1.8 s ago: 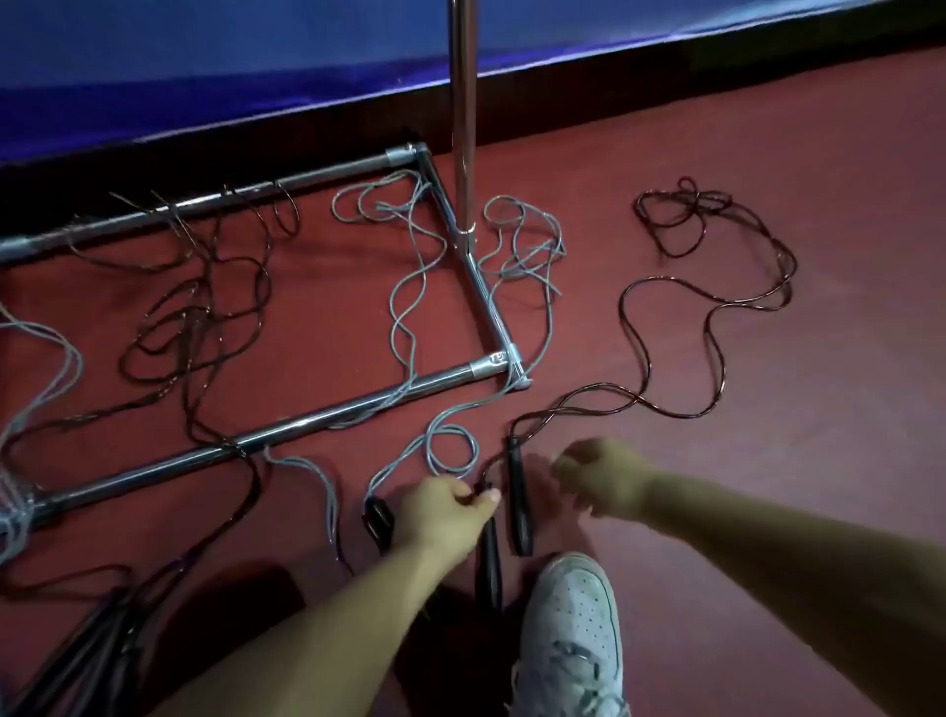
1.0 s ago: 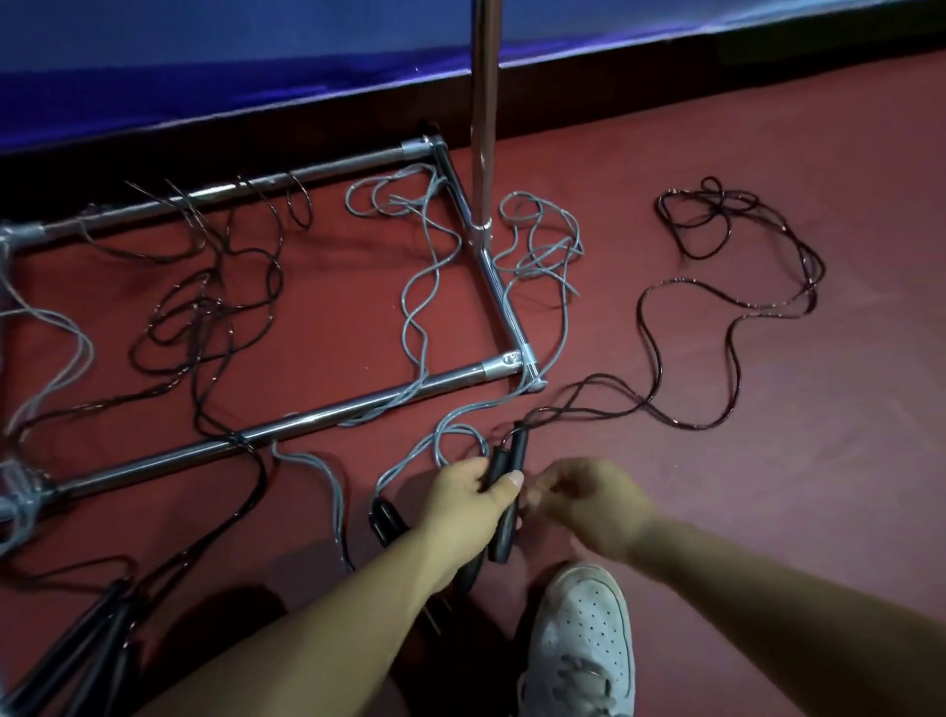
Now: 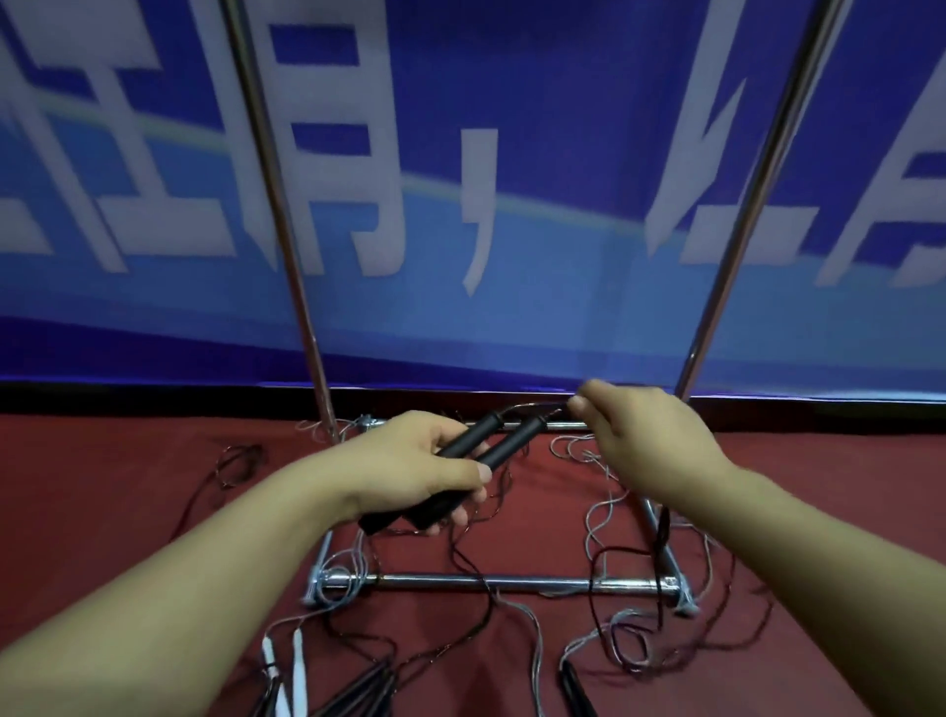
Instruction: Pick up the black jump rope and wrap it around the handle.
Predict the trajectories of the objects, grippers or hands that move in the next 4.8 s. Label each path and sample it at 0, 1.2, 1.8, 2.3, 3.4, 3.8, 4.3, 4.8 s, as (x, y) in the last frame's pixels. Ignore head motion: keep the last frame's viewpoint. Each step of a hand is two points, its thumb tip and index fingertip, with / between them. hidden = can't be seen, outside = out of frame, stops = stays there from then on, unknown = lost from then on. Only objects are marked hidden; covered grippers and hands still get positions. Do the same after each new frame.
black jump rope: (473, 454) (468, 408) (513, 420) (485, 343) (374, 320) (469, 359) (510, 447) (488, 443)
left hand: (486, 474)/(483, 473) (470, 419)/(477, 406) (508, 439)/(518, 433) (516, 373)/(515, 383) (388, 327)/(406, 334) (475, 379)/(487, 394) (520, 460)/(520, 491) (500, 420)/(495, 452)
right hand: (572, 398)/(591, 416) (581, 401)/(577, 438) (573, 352)/(546, 385) (536, 353)/(511, 379) (535, 421)/(584, 432) (597, 354)/(600, 353) (542, 382)/(536, 431) (522, 371)/(510, 418)

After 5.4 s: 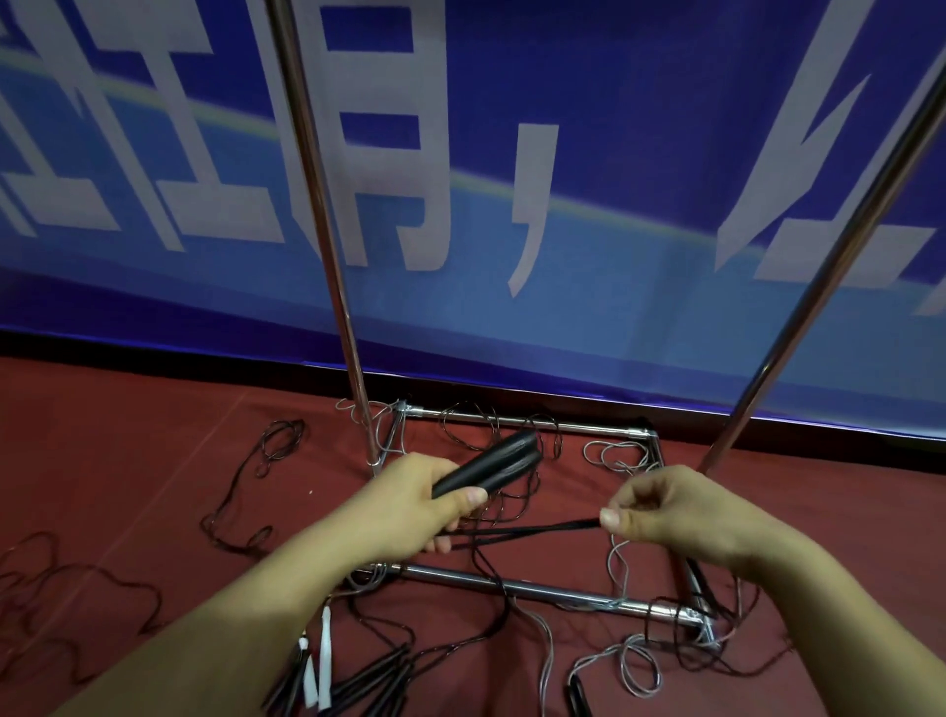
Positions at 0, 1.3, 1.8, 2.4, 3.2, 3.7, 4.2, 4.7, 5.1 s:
black jump rope: (473, 478) (508, 518) (520, 549) (482, 454) (520, 518) (539, 559) (552, 511) (512, 452) (485, 446)
left hand: (479, 490)/(466, 507) (508, 530)/(503, 541) (517, 564)/(502, 584) (481, 463)/(483, 485) (526, 526)/(511, 538) (541, 567)/(516, 585) (562, 517)/(550, 538) (517, 458)/(519, 486) (483, 454)/(482, 478)
right hand: (596, 518)/(613, 533) (630, 429)/(625, 449) (605, 460)/(619, 467) (569, 494)/(565, 508) (585, 484)/(583, 495) (580, 494)/(595, 504) (591, 463)/(577, 482) (571, 473)/(575, 486) (590, 485)/(604, 492)

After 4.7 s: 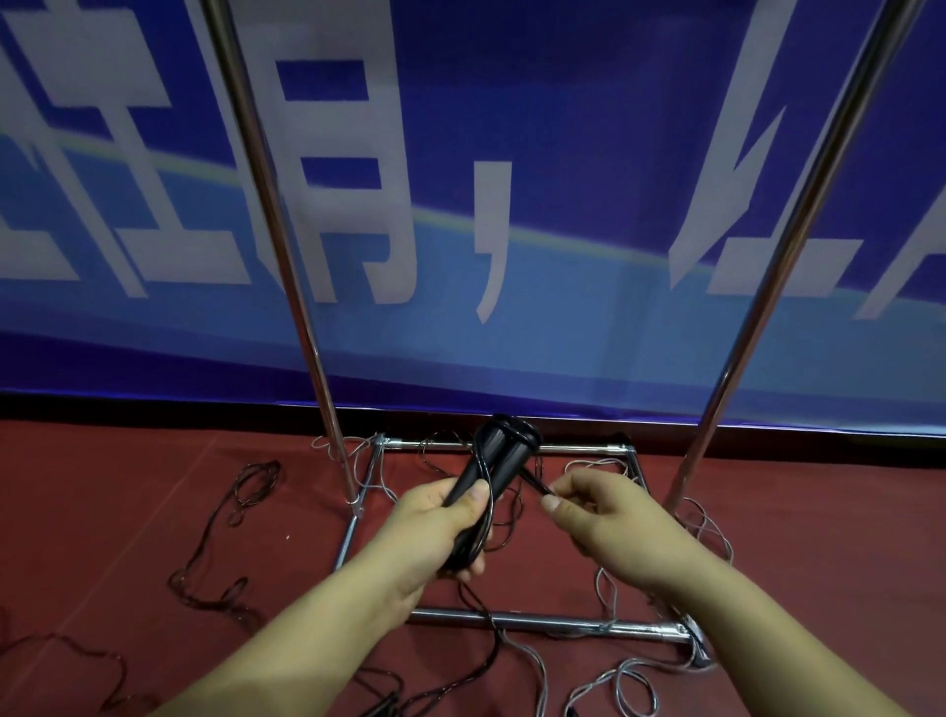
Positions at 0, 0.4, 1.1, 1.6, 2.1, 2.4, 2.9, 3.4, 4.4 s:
black jump rope: (483, 480) (456, 476) (481, 508) (524, 577) (514, 533) (468, 467) (451, 470) (477, 513) (515, 586)
left hand: (487, 486)/(492, 514) (455, 485)/(455, 509) (480, 518)/(467, 537) (522, 588)/(515, 600) (510, 549)/(488, 565) (465, 472)/(475, 497) (451, 481)/(456, 499) (475, 526)/(475, 530) (508, 597)/(503, 583)
right hand: (542, 497)/(547, 510) (562, 507)/(575, 513) (561, 494)/(568, 509) (560, 504)/(567, 507) (531, 492)/(524, 499) (526, 508)/(532, 514) (543, 497)/(554, 508) (548, 514)/(555, 514) (544, 549)/(573, 556)

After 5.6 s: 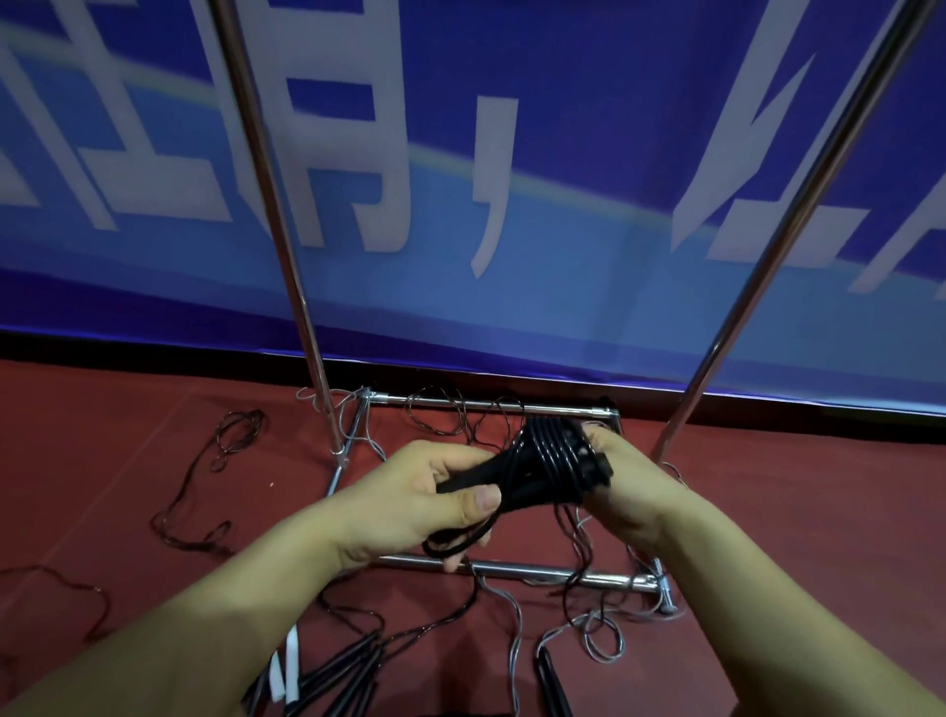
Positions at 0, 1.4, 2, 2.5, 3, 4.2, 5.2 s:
black jump rope: (513, 479) (471, 467) (476, 541) (503, 513) (503, 381) (442, 408) (483, 477)
left hand: (505, 494)/(511, 497) (471, 481)/(478, 487) (469, 546)/(465, 551) unknown
right hand: (527, 463)/(519, 467) (516, 457)/(517, 462) (497, 525)/(545, 491) (518, 449)/(531, 440) (516, 391)/(511, 403) (493, 443)/(497, 465) (498, 454)/(505, 457)

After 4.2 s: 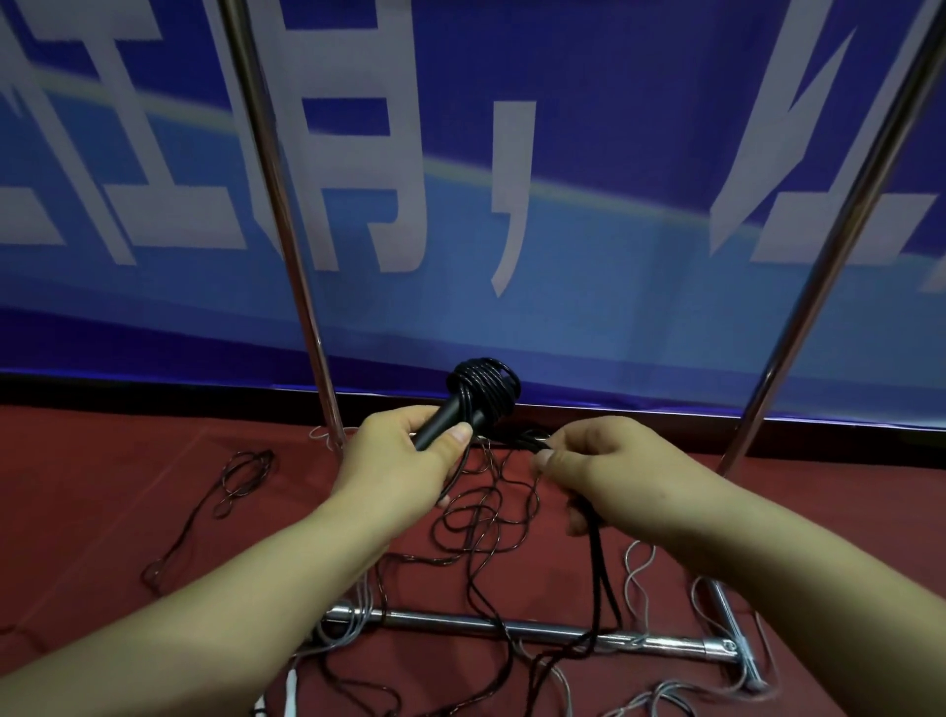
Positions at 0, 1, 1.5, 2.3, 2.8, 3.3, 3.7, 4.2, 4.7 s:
black jump rope: (466, 411) (520, 497) (530, 539) (558, 466) (515, 407) (485, 399) (483, 396) (481, 410) (502, 443)
left hand: (461, 422)/(465, 415) (520, 515)/(510, 513) (522, 548)/(511, 551) (540, 481)/(556, 496) (504, 414)/(519, 423) (483, 402)/(495, 418) (485, 410)/(495, 417) (487, 430)/(470, 437) (500, 463)/(487, 457)
right hand: (532, 450)/(538, 478) (538, 464)/(547, 470) (537, 486)/(558, 470) (565, 468)/(589, 496) (548, 424)/(562, 472) (534, 459)/(549, 481) (546, 437)/(562, 463) (544, 448)/(562, 465) (545, 440)/(564, 453)

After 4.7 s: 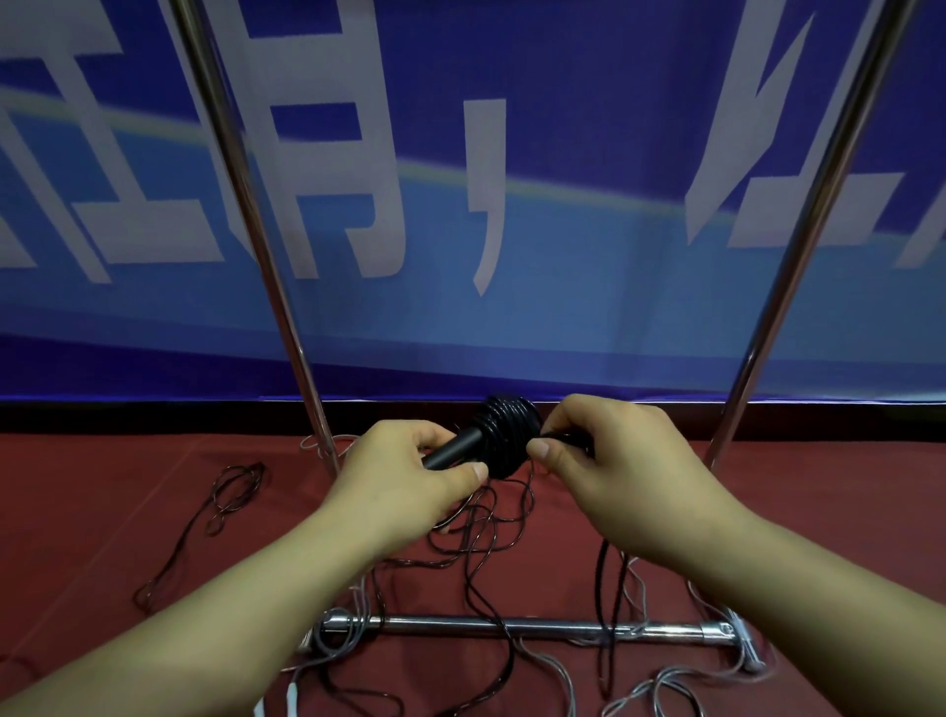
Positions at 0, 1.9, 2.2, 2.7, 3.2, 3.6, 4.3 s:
black jump rope: (485, 442) (548, 419) (534, 411) (486, 398) (484, 417) (515, 504) (535, 562)
left hand: (484, 463)/(471, 457) (538, 433)/(549, 439) (529, 435)/(528, 446) (481, 425)/(481, 431) (481, 439)/(473, 438) (519, 528)/(524, 519) (513, 572)/(521, 575)
right hand: (526, 437)/(546, 449) (556, 436)/(580, 465) (541, 419)/(559, 457) (532, 446)/(560, 476) (527, 469)/(534, 488) (521, 502)/(547, 494) (533, 503)/(556, 509)

